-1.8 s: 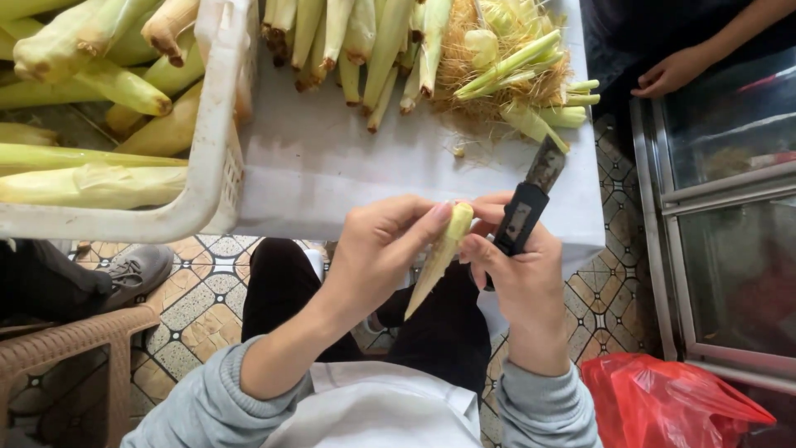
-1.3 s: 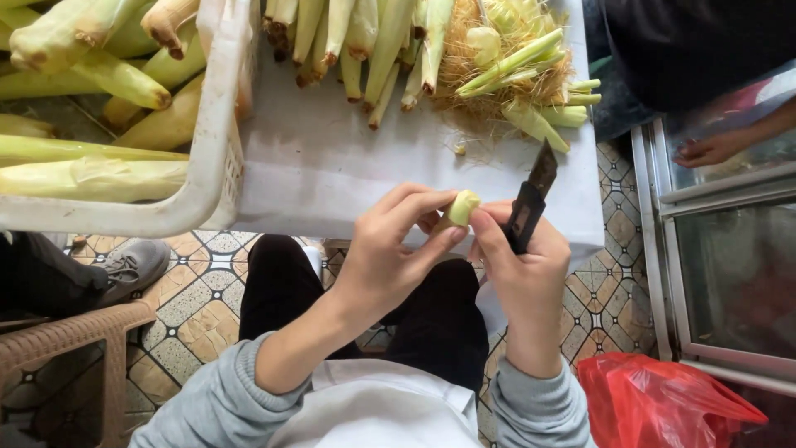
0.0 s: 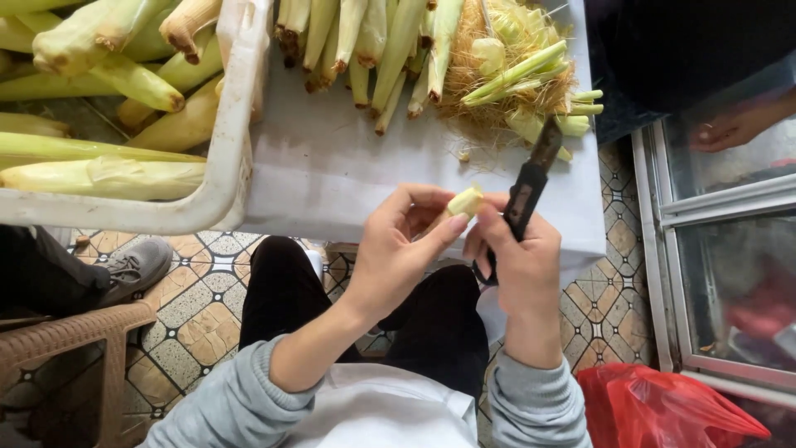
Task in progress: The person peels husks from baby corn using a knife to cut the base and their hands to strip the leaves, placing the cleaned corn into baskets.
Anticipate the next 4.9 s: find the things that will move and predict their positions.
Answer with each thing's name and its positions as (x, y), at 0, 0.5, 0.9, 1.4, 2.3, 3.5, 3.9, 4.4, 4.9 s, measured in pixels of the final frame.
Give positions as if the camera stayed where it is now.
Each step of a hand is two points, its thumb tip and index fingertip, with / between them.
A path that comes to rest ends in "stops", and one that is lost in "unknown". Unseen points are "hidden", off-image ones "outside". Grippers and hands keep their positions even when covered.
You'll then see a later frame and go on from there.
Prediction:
black utility knife: (522, 199) (549, 202) (551, 203) (563, 177) (564, 151) (546, 176) (550, 177) stops
peeled baby corn: (455, 212) (470, 234) (471, 237) (474, 227) (467, 205) (479, 209) (486, 215) (492, 221) (494, 217)
left hand: (467, 221)/(454, 197) (472, 207)/(479, 208) (469, 204)/(473, 208) (482, 211)/(479, 197) (465, 186)/(465, 160) (470, 163)/(470, 167) (476, 167)/(485, 174) (480, 190)/(494, 187) (482, 184)/(489, 168)
right hand: (485, 205)/(473, 203) (501, 207)/(492, 201) (502, 209)/(493, 201) (508, 180)/(504, 181) (487, 162)/(493, 159) (488, 190)/(477, 175) (497, 192)/(478, 181) (506, 198)/(484, 191) (507, 196)/(488, 185)

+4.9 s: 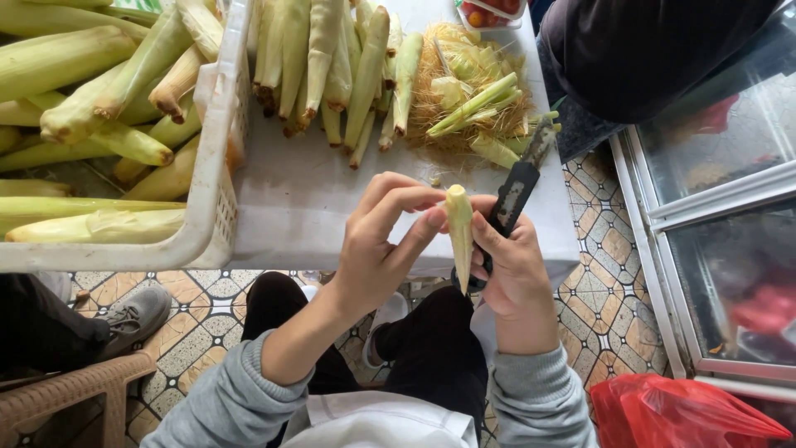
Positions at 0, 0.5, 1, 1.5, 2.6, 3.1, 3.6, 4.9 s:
black utility knife: (514, 199) (519, 202) (521, 203) (520, 210) (569, 208) (542, 199) (527, 237) (549, 210)
peeled baby corn: (460, 236) (458, 231) (460, 233) (476, 245) (507, 223) (490, 234) (457, 205) (448, 217)
left hand: (441, 208)/(446, 193) (449, 206)/(447, 197) (442, 200)/(444, 201) (456, 171)/(456, 174) (519, 209)/(515, 175) (517, 232)/(509, 190) (476, 220)/(468, 182) (448, 174)/(473, 180)
right hand: (472, 216)/(456, 208) (464, 219)/(461, 203) (467, 219)/(464, 206) (486, 225)/(467, 196) (526, 209)/(522, 194) (513, 206)/(499, 206) (518, 238)/(502, 228) (507, 218)/(498, 214)

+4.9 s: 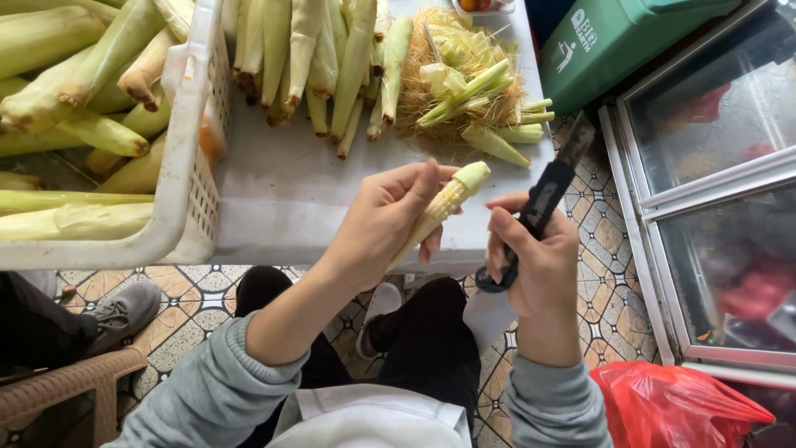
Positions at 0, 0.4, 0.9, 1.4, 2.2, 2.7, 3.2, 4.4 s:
black utility knife: (541, 204) (474, 205) (490, 160) (507, 191) (460, 230) (438, 226) (434, 226) (441, 225)
peeled baby corn: (438, 212) (395, 187) (391, 191) (423, 207) (383, 206) (367, 211) stops
left hand: (438, 167)/(464, 173) (385, 157)/(409, 152) (386, 176)/(397, 159) (421, 208)/(417, 177) (409, 214)/(398, 195) (401, 207)/(405, 212) (402, 206)/(404, 211) (397, 197)/(406, 194)
right hand: (499, 212)/(490, 208) (457, 189)/(452, 232) (437, 176)/(434, 156) (431, 216)/(438, 180) (459, 240)/(457, 223) (444, 236)/(438, 210) (438, 236)/(434, 212) (443, 233)/(437, 218)

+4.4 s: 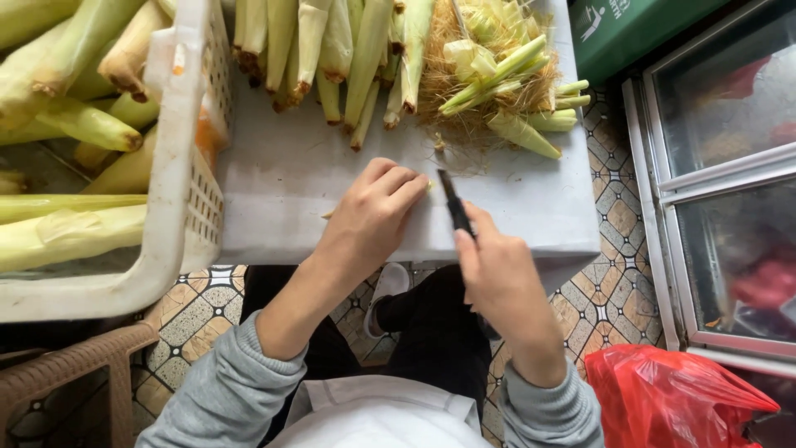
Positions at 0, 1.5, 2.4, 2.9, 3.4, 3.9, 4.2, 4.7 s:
black utility knife: (460, 221) (458, 247) (451, 249) (452, 248) (462, 250) (502, 224) (520, 220) (560, 215)
peeled baby corn: (378, 203) (379, 220) (381, 211) (378, 198) (396, 212) (410, 227) (420, 237) (423, 249)
small piece of corn husk: hidden hidden hidden hidden hidden hidden (468, 221) (486, 218)
left hand: (413, 190)/(424, 188) (420, 218)/(425, 222) (417, 205)/(423, 210) (417, 205)/(420, 199) (408, 204)/(415, 197) (424, 203)/(430, 207) (444, 235)/(449, 212) (431, 208)/(453, 208)
right hand: (463, 231)/(456, 212) (456, 261)/(450, 237) (452, 262)/(443, 249) (452, 263)/(446, 252) (457, 260)/(451, 247) (455, 216)/(478, 214) (465, 222)/(497, 217) (499, 211)/(531, 209)

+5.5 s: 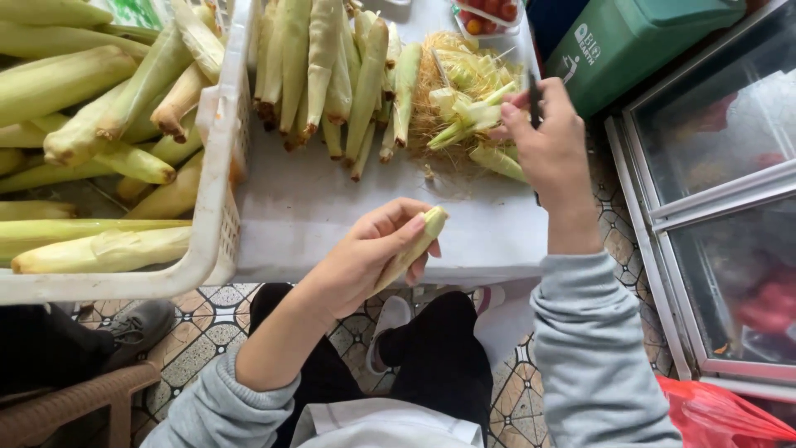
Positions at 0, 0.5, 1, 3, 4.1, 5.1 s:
black utility knife: (535, 124) (482, 197) (505, 128) (612, 65) (538, 85) (522, 73)
peeled baby corn: (410, 249) (371, 245) (446, 146) hidden hidden hidden
left hand: (420, 224)/(438, 222) (375, 206)/(389, 213) (444, 133)/(458, 133) (175, 117)/(133, 60) outside outside
right hand: (503, 106)/(512, 108) (473, 166)/(467, 204) (477, 134)/(464, 144) (560, 93)/(550, 110) (509, 86)/(485, 117) (490, 63)/(465, 96)

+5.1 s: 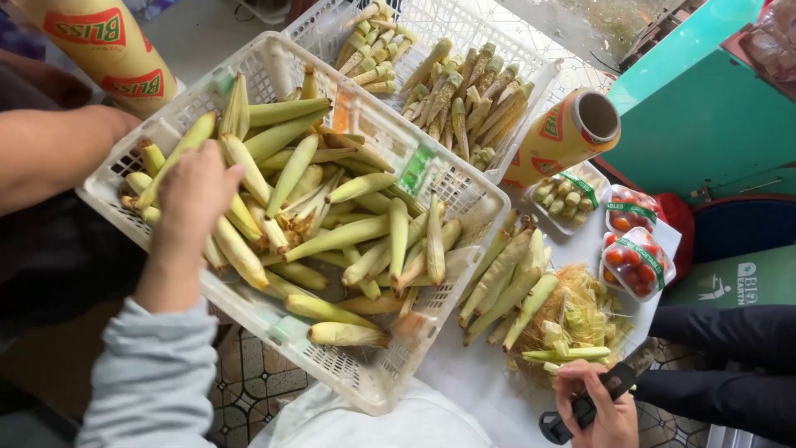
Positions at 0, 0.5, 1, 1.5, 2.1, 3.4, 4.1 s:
black utility knife: (603, 389) (593, 386) (591, 393) (584, 394) (577, 384) (557, 377) (540, 365)
pale unhusked baby corn with brown tip: (246, 168) (258, 172) (296, 192) (315, 237) stops
slender green unhusked baby corn: (292, 174) (292, 174) (325, 181) (327, 190) (327, 190) hidden hidden
long green unhusked baby corn: hidden hidden hidden (268, 222) (308, 146) (318, 168) (340, 181)
left hand: (245, 172)/(218, 167) (258, 146)/(233, 120) (322, 126)/(297, 100) (241, 175)/(282, 184) (314, 123)/(330, 134) (298, 131)/(328, 143) (333, 170)/(344, 146)
right hand: (588, 368)/(563, 370) (578, 363)/(552, 369) (579, 367)/(554, 373) (570, 372)/(546, 375) (564, 363)/(540, 366) (542, 361)/(521, 366) (525, 349)/(505, 357)

